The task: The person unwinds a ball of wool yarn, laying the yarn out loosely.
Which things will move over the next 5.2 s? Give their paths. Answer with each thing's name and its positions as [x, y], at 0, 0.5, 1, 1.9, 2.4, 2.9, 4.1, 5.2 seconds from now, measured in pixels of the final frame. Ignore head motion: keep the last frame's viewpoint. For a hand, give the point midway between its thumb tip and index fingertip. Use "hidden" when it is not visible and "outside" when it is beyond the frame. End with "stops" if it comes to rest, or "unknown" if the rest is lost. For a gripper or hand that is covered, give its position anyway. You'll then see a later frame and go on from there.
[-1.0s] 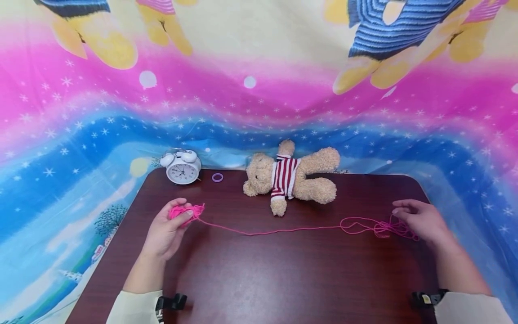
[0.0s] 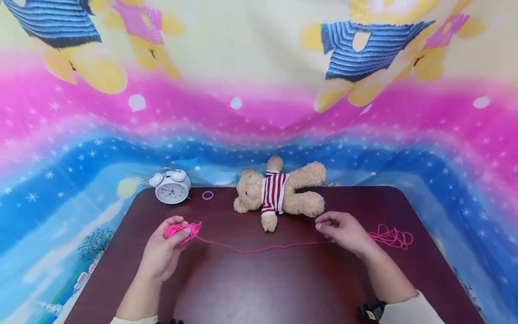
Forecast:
pink wool yarn ball: [183, 231] [188, 232] [192, 231] [201, 233] [200, 235] [200, 234] [194, 234] [190, 231]
left hand: [183, 223] [189, 224] [194, 224] [202, 226] [198, 227] [196, 226] [186, 226] [186, 221]
right hand: [312, 224] [276, 230] [242, 236] [223, 236] [241, 220] [258, 218] [280, 211] [307, 199]

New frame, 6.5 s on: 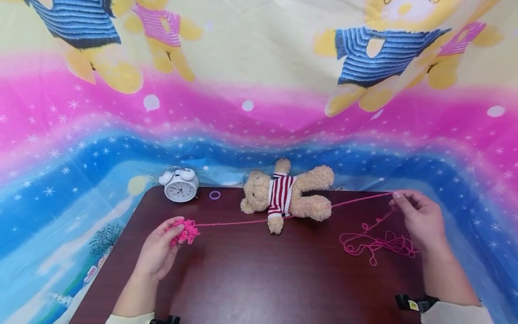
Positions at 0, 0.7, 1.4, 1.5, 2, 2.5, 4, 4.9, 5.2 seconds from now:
pink wool yarn ball: [185, 231] [169, 228] [136, 229] [127, 229] [123, 222] [135, 216] [167, 204] [197, 195] [207, 193]
left hand: [181, 220] [163, 219] [128, 216] [119, 216] [111, 210] [124, 203] [159, 188] [191, 179] [199, 178]
right hand: [388, 195] [420, 204] [439, 211] [441, 212] [422, 222] [401, 222] [305, 223] [239, 233] [228, 227]

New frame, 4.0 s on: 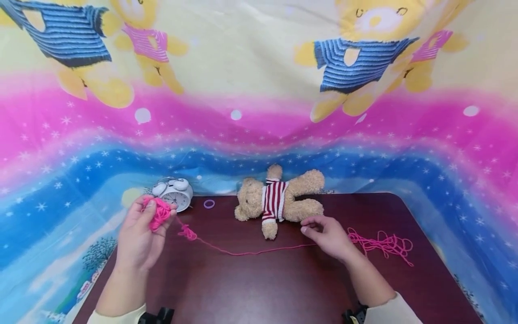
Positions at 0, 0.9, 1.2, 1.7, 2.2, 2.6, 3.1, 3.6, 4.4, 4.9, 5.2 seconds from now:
pink wool yarn ball: [159, 212] [188, 202] [198, 200] [196, 200] [184, 200] [173, 203] [162, 207] [147, 212] [133, 218] [126, 221] [125, 223]
left hand: [151, 197] [182, 187] [190, 185] [189, 185] [177, 186] [166, 188] [154, 192] [139, 197] [127, 205] [119, 207] [118, 209]
right hand: [298, 227] [232, 239] [222, 234] [223, 233] [234, 237] [252, 232] [271, 228] [297, 222] [339, 217] [364, 218] [381, 217]

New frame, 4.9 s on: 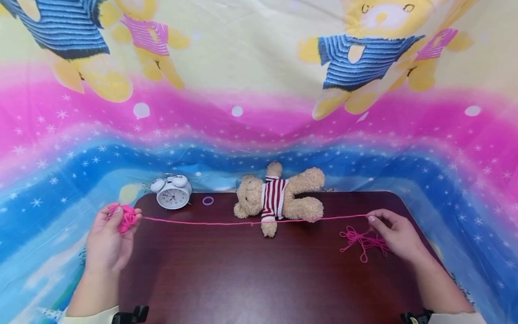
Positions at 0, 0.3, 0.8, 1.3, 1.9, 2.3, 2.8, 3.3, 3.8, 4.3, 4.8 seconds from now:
pink wool yarn ball: [125, 219] [123, 220] [129, 222] [122, 224] [128, 225] [136, 225] [138, 226] [147, 226] [157, 224] [165, 220] [172, 218]
left hand: [117, 204] [116, 206] [124, 209] [118, 210] [123, 213] [129, 212] [133, 212] [142, 213] [151, 211] [158, 208] [165, 206]
right hand: [364, 217] [381, 216] [405, 215] [425, 216] [401, 225] [378, 230] [364, 227] [342, 221] [316, 219] [294, 218] [273, 219]

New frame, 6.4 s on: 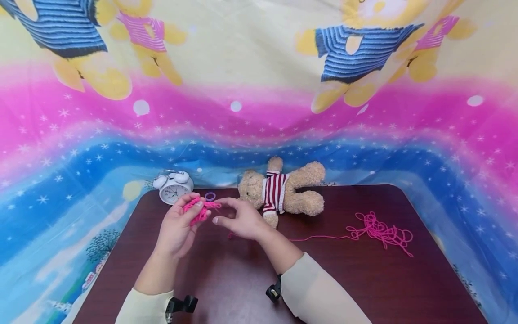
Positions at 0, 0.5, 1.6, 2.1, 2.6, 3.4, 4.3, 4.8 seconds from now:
pink wool yarn ball: [198, 210] [200, 210] [194, 212] [196, 214] [193, 217] [188, 219] [182, 218] [179, 219]
left hand: [197, 199] [199, 199] [196, 202] [193, 204] [190, 206] [187, 209] [181, 209] [176, 209]
right hand: [209, 211] [214, 209] [245, 197] [263, 192] [281, 189] [313, 185] [360, 181] [391, 184]

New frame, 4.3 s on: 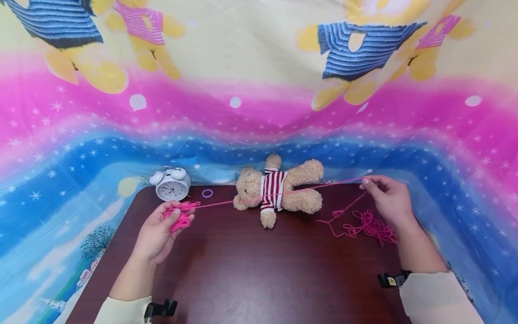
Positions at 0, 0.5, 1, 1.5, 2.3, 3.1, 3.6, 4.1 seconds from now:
pink wool yarn ball: [180, 216] [177, 217] [169, 223] [158, 223] [139, 229] [146, 230] [161, 223] [172, 218]
left hand: [178, 206] [173, 207] [165, 210] [151, 210] [132, 211] [147, 216] [158, 214] [167, 211]
right hand: [359, 180] [389, 183] [409, 192] [418, 193] [428, 198] [408, 200] [386, 209] [375, 206]

